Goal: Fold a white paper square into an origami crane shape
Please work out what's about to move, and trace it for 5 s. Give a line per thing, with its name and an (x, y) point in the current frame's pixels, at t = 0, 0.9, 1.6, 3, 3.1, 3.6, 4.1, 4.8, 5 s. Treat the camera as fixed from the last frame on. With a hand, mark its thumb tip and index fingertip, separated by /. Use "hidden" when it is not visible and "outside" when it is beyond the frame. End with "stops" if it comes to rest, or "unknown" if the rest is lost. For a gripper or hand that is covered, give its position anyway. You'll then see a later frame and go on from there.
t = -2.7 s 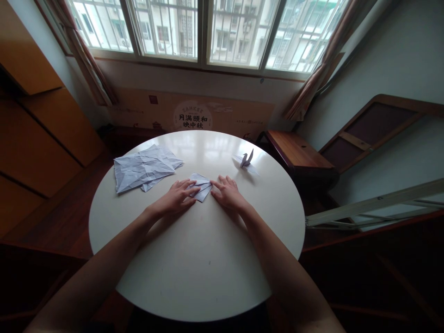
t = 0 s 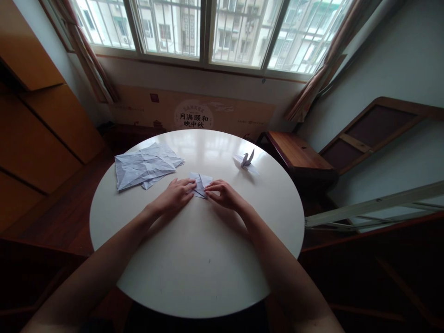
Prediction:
left hand: (193, 194)/(199, 187) (192, 191)/(196, 185) (191, 193)/(203, 182) (199, 199)/(204, 196) stops

